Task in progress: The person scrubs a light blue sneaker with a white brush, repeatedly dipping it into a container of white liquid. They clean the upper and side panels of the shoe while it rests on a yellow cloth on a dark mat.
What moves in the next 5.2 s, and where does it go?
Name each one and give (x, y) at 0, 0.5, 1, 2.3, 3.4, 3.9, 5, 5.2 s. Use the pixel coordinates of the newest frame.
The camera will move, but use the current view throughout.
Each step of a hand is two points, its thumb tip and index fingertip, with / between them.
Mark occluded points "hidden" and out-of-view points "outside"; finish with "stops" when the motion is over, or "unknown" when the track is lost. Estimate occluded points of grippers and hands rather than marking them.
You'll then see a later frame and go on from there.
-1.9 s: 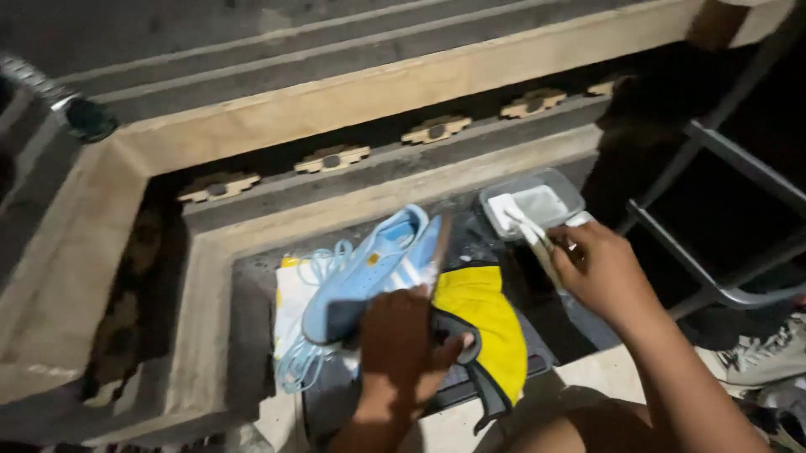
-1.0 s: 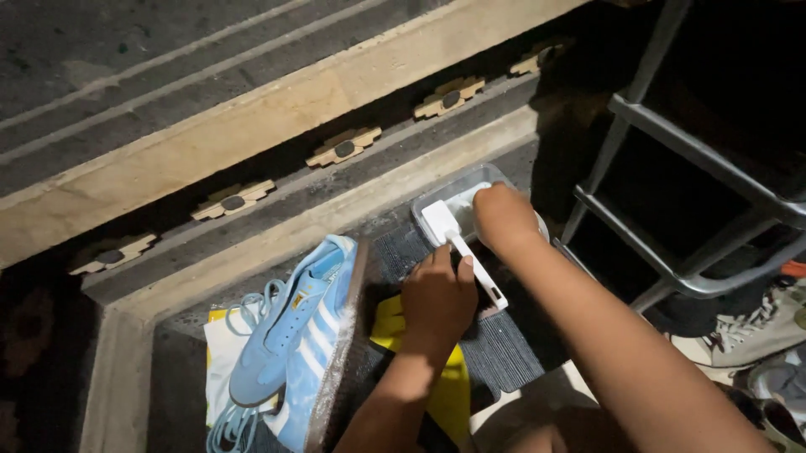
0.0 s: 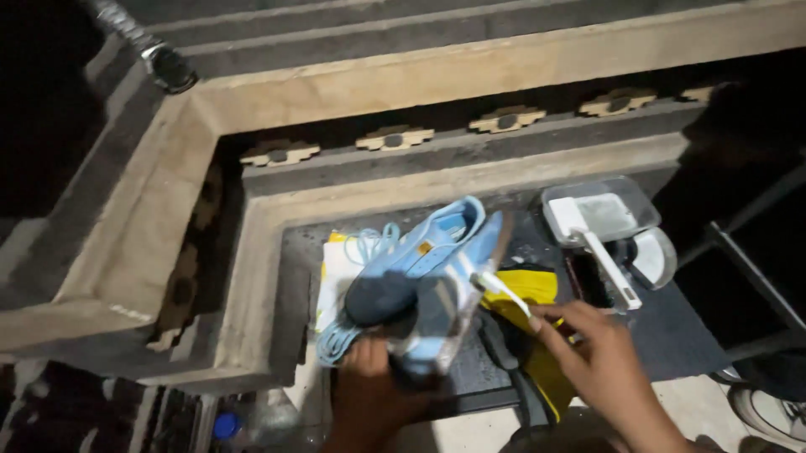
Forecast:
light blue sneaker with white stripes: (451, 297) (475, 298) (474, 300) (488, 297) (508, 306) stops
small white toothbrush: (510, 297) (483, 333) (452, 355) (489, 312) (543, 323) (519, 334) (533, 329) (528, 332)
left hand: (441, 391)/(393, 345) (436, 392)/(399, 323) (432, 386)/(405, 318) (462, 360)/(439, 308) (487, 338)/(470, 342) (477, 330)/(471, 341) stops
right hand: (536, 328)/(532, 315) (505, 363)/(500, 345) (480, 381)/(472, 365) (512, 340)/(505, 325) (564, 354)/(557, 341) (536, 361)/(536, 347) (545, 363)/(544, 351) (542, 367)/(542, 350)

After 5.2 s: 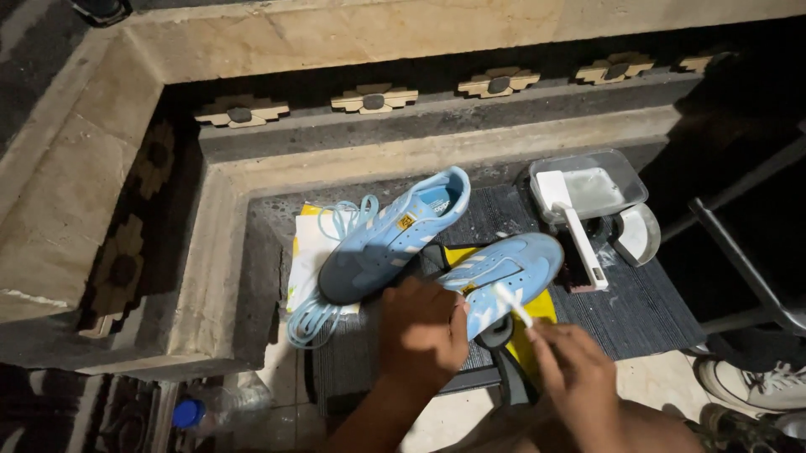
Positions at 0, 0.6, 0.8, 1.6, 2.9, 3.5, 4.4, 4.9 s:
light blue sneaker with white stripes: (496, 284) (495, 283) (495, 283) (497, 283) (490, 277) (484, 281) stops
small white toothbrush: (518, 308) (500, 321) (510, 312) (500, 323) (497, 314) (482, 319) (467, 315) (473, 314)
left hand: (462, 305)/(457, 317) (463, 308)/(459, 315) (464, 310)/(458, 320) (466, 308)/(465, 317) (449, 289)/(448, 309) (439, 291)/(440, 316) (454, 319)/(433, 297) (457, 318)/(439, 296)
right hand: (531, 344)/(531, 327) (518, 354)/(516, 343) (526, 342)/(526, 330) (517, 353)/(518, 340) (516, 344)/(512, 335) (499, 355)/(500, 337) (486, 347)/(485, 338) (492, 345)/(493, 343)

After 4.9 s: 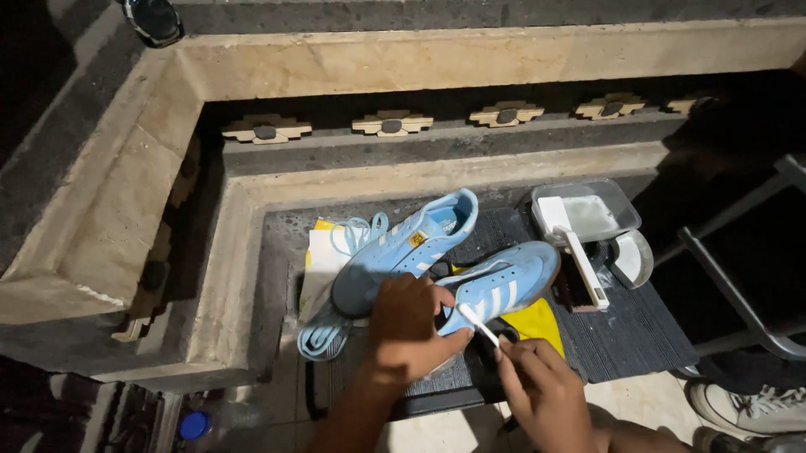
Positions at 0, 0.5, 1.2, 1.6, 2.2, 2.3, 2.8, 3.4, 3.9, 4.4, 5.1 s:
light blue sneaker with white stripes: (491, 293) (487, 291) (486, 293) (485, 291) (481, 289) (483, 291) (483, 292) (474, 286) stops
small white toothbrush: (484, 328) (481, 317) (511, 307) (503, 315) (493, 323) (494, 314) (498, 313) (493, 300) (475, 292) (479, 281) (475, 292)
left hand: (469, 332)/(452, 310) (463, 329)/(445, 308) (463, 333)/(447, 309) (459, 327)/(442, 306) (456, 320)/(438, 301) (455, 321)/(439, 302) (459, 324)/(444, 305) (452, 316)/(432, 293) stops
right hand: (502, 359)/(503, 357) (500, 348)/(499, 336) (523, 340)/(523, 326) (516, 346)/(516, 333) (503, 358)/(506, 352) (503, 350)/(507, 342) (507, 348)/(511, 337) (504, 337)/(508, 331) (487, 322)/(490, 317) (494, 309)/(496, 296) (492, 322)/(491, 307)

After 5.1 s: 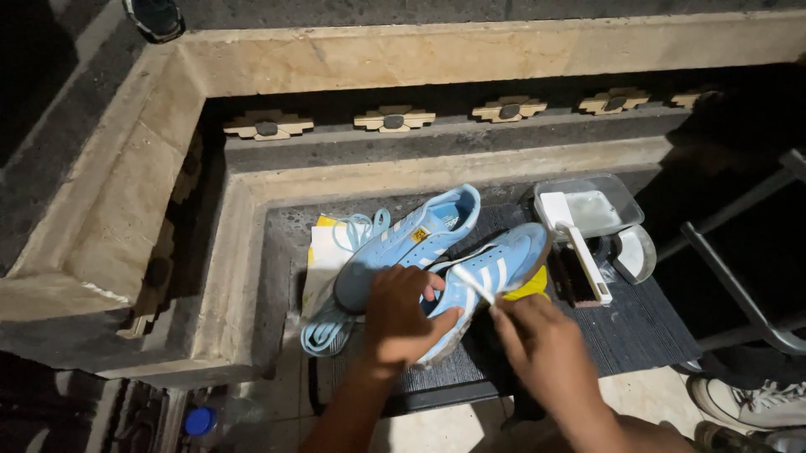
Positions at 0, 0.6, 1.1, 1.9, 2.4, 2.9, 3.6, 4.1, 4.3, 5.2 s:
small white toothbrush: (480, 289) (521, 282) (519, 287) (500, 276) (483, 284) (519, 270) (504, 294) (506, 302) (497, 267) (486, 277)
left hand: (458, 312)/(440, 292) (453, 309)/(436, 290) (450, 305)/(431, 283) (446, 298)/(425, 302) (443, 300)/(426, 283) (477, 332)/(443, 261) (469, 326)/(437, 256) stops
right hand: (497, 319)/(496, 304) (532, 315)/(533, 302) (531, 318)/(532, 306) (512, 309)/(514, 291) (498, 317)/(499, 298) (531, 302)/(532, 286) (516, 329)/(519, 311) (525, 334)/(528, 323) (517, 294)/(516, 286) (506, 300)/(503, 286)

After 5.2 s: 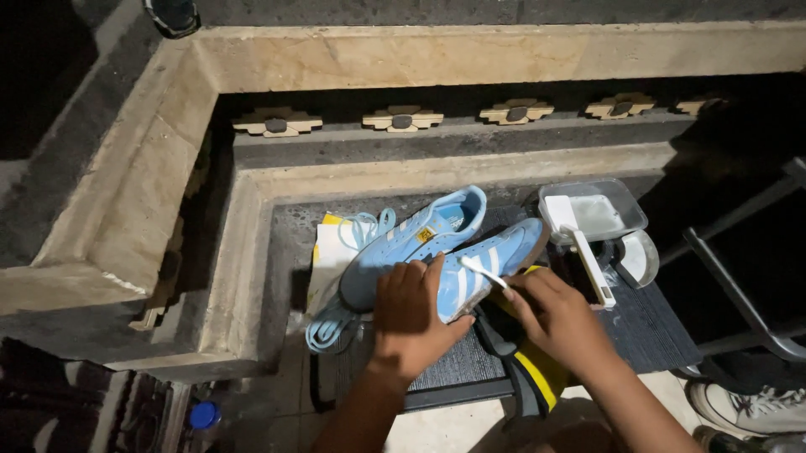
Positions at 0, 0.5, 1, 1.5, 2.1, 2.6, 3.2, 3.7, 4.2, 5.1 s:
light blue sneaker with white stripes: (479, 274) (479, 275) (479, 276) (477, 276) (475, 281) (489, 285) (492, 289) (506, 289) (497, 287) (515, 279)
small white toothbrush: (490, 276) (498, 285) (492, 304) (474, 284) (484, 291) (533, 272) (569, 304) (621, 217) (612, 194) (629, 197)
left hand: (472, 321)/(440, 254) (472, 322)/(441, 254) (473, 322)/(440, 254) (480, 329)/(440, 254) (447, 369)/(435, 262) (455, 347)/(446, 266) (452, 339)/(458, 289) (504, 318)/(469, 308) (561, 277)/(537, 267) (551, 267)/(515, 256)
right hand: (510, 298)/(507, 286) (520, 308)/(517, 299) (515, 322)/(509, 314) (497, 308)/(491, 289) (503, 315)/(498, 298) (548, 304)/(548, 288) (579, 341)/(583, 324) (642, 233)/(629, 236) (637, 219)/(618, 223) (643, 217)/(636, 213)

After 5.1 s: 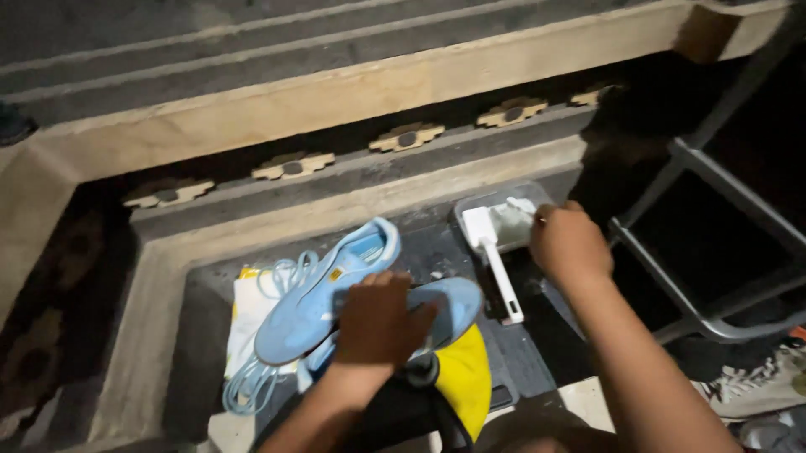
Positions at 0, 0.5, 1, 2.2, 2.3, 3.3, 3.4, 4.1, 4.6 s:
light blue sneaker with white stripes: (405, 321) (395, 332) (396, 329) (398, 335) (395, 334) stops
small white toothbrush: (528, 210) (460, 328) (463, 328) (416, 361) (441, 344) (424, 327) (432, 324) (435, 339) (409, 351)
left hand: (438, 303)/(407, 295) (377, 362)/(365, 354) (386, 354)/(390, 336) (381, 370)/(378, 351) (378, 368)/(369, 365) (361, 353)/(368, 343) (366, 356)/(374, 332) stops
right hand: (542, 230)/(539, 225) (478, 359)/(479, 339) (478, 361)/(478, 347) (437, 392)/(437, 376) (456, 378)/(456, 360) (440, 352)/(441, 346) (448, 354)/(447, 350) (448, 373)/(447, 363) (423, 381)/(424, 374)

